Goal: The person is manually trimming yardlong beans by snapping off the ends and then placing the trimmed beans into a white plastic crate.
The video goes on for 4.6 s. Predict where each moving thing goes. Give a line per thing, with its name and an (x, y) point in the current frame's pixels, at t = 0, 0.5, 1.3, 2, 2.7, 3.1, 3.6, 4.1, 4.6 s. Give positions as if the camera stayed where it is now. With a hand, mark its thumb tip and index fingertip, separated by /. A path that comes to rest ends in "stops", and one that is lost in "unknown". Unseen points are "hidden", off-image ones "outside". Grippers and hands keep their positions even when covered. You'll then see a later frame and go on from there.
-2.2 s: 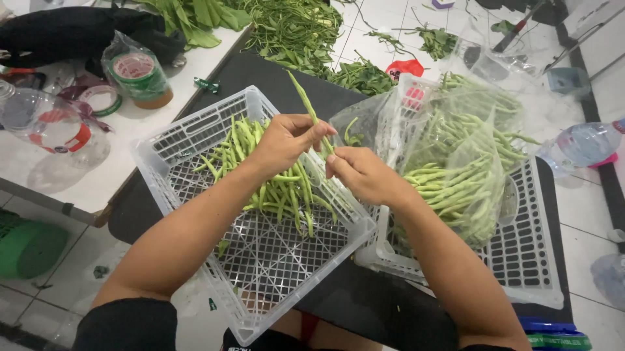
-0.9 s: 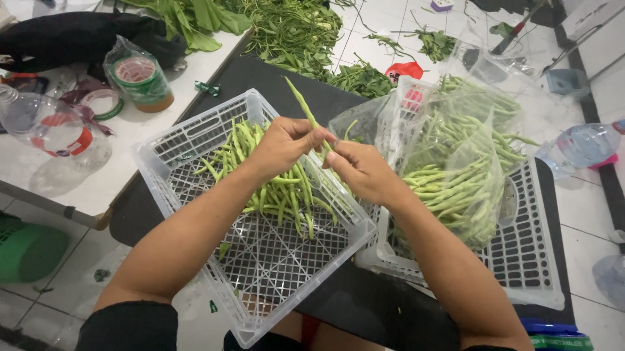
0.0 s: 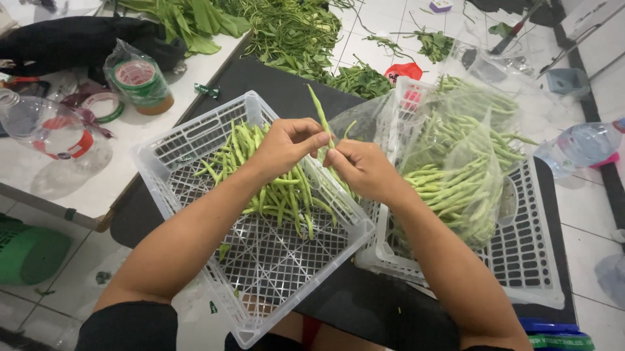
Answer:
long pale green bean: (329, 139) (331, 145) (332, 150) (334, 153) (335, 155) (336, 156) (337, 157) (340, 165) (342, 171)

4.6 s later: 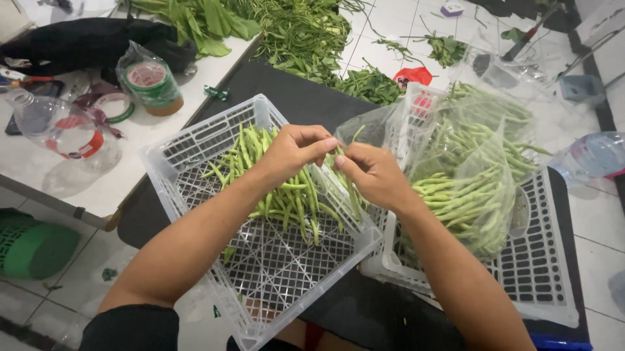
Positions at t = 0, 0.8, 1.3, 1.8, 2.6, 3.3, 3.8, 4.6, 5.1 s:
long pale green bean: (349, 179) (345, 180) (345, 181) (340, 182) (342, 164) (357, 161) (351, 144) hidden hidden
left hand: (338, 142)/(338, 152) (337, 148)/(342, 146) (339, 150)/(342, 148) (338, 149)/(342, 145) (339, 150)/(344, 139) (353, 176)/(355, 173) (349, 160)/(345, 161) (283, 139)/(271, 151) (299, 149)/(317, 151)
right hand: (336, 157)/(344, 173) (338, 155)/(339, 168) (337, 157)/(337, 167) (340, 156)/(337, 160) (351, 138)/(348, 138) (365, 133)/(365, 130) (359, 127)/(352, 127) (397, 145)/(393, 145) (348, 156)/(339, 152)

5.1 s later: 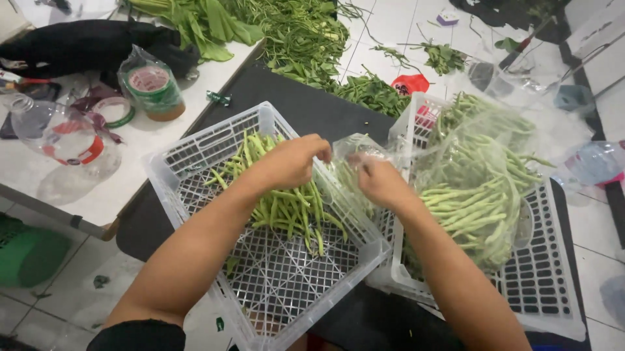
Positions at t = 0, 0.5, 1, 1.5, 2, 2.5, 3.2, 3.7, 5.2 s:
curved pale green bean: hidden hidden hidden hidden (389, 157) (455, 121) (342, 147) (342, 142) (348, 145)
left hand: (309, 160)/(326, 162) (318, 181)/(326, 187) (319, 188)/(320, 193) (323, 181)/(323, 184) (328, 182)/(328, 184) (341, 167)/(341, 169) (327, 127)/(329, 125) (333, 138)/(339, 134) (349, 151)/(351, 153)
right hand: (356, 167)/(346, 162) (362, 211)/(362, 210) (361, 218)/(359, 213) (362, 190)/(354, 178) (381, 168)/(379, 152) (447, 128)/(454, 100) (343, 164)/(345, 157) (356, 161)/(354, 165) (357, 163)/(358, 175)

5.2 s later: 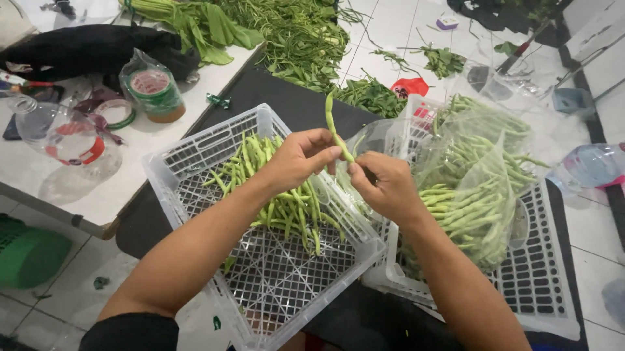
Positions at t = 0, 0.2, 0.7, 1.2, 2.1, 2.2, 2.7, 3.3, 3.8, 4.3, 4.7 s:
curved pale green bean: (341, 144) (342, 147) (346, 152) (343, 154) (339, 149) (340, 151) (343, 153) stops

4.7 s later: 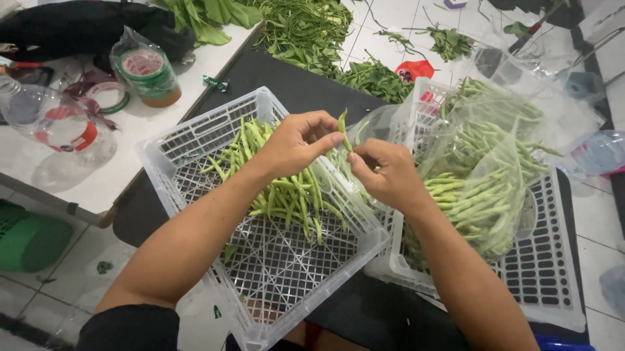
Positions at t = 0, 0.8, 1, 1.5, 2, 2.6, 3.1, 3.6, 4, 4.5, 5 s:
left hand: (338, 138)/(341, 136) (341, 148)/(343, 145) (343, 147)/(345, 147) (347, 149)/(346, 152) (341, 139)/(343, 140) (346, 142)/(345, 137) (345, 142)/(345, 139) (342, 145)/(342, 145) (345, 143)/(344, 145) (347, 147)/(351, 144) (342, 137)/(344, 134)
right hand: (348, 153)/(349, 160) (347, 156)/(345, 160) (349, 156)/(344, 157) (348, 157)/(346, 159) (346, 154)/(344, 155) (346, 154)/(348, 156) (344, 151)/(341, 145) (345, 156)/(342, 152) (343, 155)/(341, 152) (351, 151)/(349, 148) (347, 153)/(344, 150)

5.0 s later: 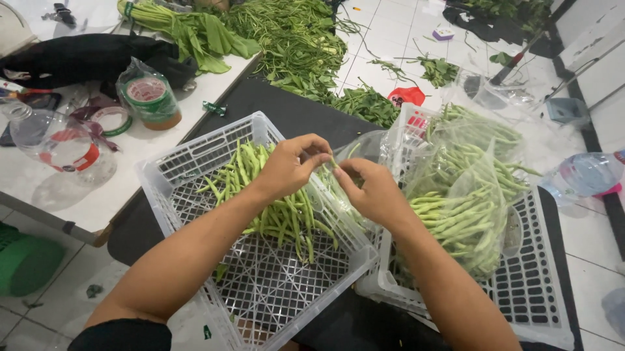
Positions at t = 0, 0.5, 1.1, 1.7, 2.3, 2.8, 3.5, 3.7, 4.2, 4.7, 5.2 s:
curved pale green bean: (334, 164) (333, 163) (336, 160) (332, 165) (327, 167) (327, 163) (326, 162) (330, 163) (328, 160) (322, 149) (320, 145)
left hand: (330, 157)/(332, 154) (321, 149)/(318, 153) (313, 140)/(312, 145) (327, 148)/(326, 169) (319, 137)/(312, 168) (311, 134)/(313, 166) (323, 142)/(316, 172) (332, 151)/(322, 175) (330, 154)/(319, 173) (317, 138)/(317, 161) (317, 136)/(317, 159)
right hand: (334, 172)/(332, 169) (339, 170)/(336, 173) (342, 163)/(340, 179) (339, 171)/(336, 189) (339, 179)/(336, 198) (341, 176)/(342, 195) (336, 183)/(339, 202) (335, 179)/(339, 202) (332, 180)/(336, 200) (334, 171)/(332, 187) (333, 167)/(331, 189)

